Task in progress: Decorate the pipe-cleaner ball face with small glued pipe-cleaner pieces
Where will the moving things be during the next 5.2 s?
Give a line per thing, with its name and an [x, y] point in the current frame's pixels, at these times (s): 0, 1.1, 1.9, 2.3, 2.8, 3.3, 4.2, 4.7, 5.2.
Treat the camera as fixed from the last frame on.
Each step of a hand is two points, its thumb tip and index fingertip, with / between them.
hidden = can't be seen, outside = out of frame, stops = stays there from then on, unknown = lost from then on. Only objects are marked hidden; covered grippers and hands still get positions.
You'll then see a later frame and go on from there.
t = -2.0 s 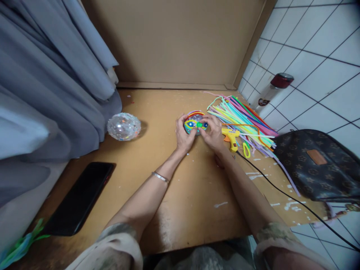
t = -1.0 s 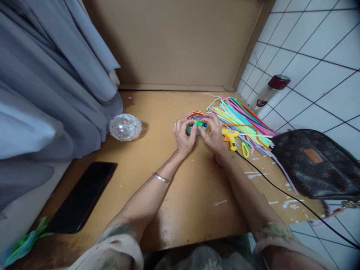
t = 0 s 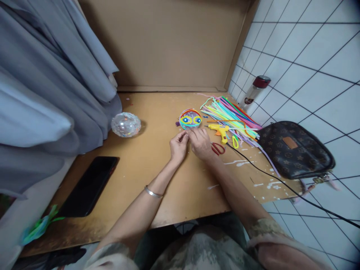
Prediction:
yellow hot glue gun: [221, 131] [221, 129] [214, 128] [212, 130] stops
right hand: [190, 136]/[184, 132] [219, 132]/[227, 132] [211, 134]/[215, 129] [209, 136]/[213, 133] stops

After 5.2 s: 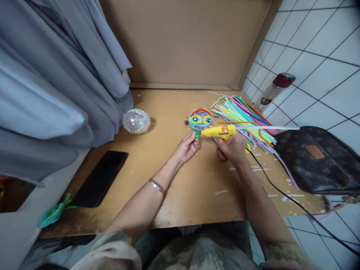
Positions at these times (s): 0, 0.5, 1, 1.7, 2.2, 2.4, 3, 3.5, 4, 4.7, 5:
small green pipe-cleaner piece: [197, 134] [196, 134] [196, 134] [197, 134] [199, 134] [199, 131] [208, 115] [205, 120] stops
yellow hot glue gun: [222, 131] [230, 129] [236, 130] [239, 135] stops
left hand: [198, 131]/[196, 137] [196, 130]/[194, 135] [198, 132]/[196, 135] [197, 132]/[196, 134] [198, 132]/[198, 134] [199, 129]/[200, 132] [193, 112]/[189, 110] [198, 116]/[193, 112] [201, 119]/[193, 112] [205, 120]/[194, 112] [204, 120]/[194, 112]
right hand: [219, 138]/[223, 135] [225, 136]/[229, 132] [232, 135]/[242, 132] [208, 135]/[208, 136] [201, 135]/[200, 138] [201, 133]/[200, 136] [211, 116]/[211, 119] [206, 120]/[207, 120] stops

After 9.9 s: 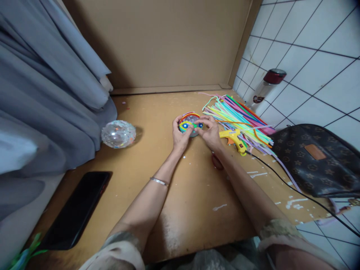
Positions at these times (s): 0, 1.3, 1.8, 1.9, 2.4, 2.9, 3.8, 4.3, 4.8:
right hand: [193, 128]/[193, 124] [197, 124]/[200, 117] [196, 125]/[199, 118] [196, 125]/[199, 118] [199, 123]/[202, 116] [195, 124]/[197, 118] stops

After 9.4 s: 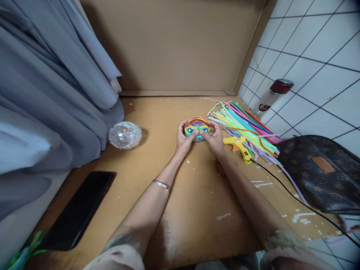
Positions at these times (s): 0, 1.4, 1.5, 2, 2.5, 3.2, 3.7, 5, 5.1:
left hand: [198, 131]/[187, 122] [196, 132]/[188, 122] [195, 131]/[187, 122] [197, 132]/[187, 122] [198, 131]/[188, 122] [195, 129]/[188, 122] [192, 127]/[187, 122] [197, 132]/[190, 123] [197, 132]/[190, 123]

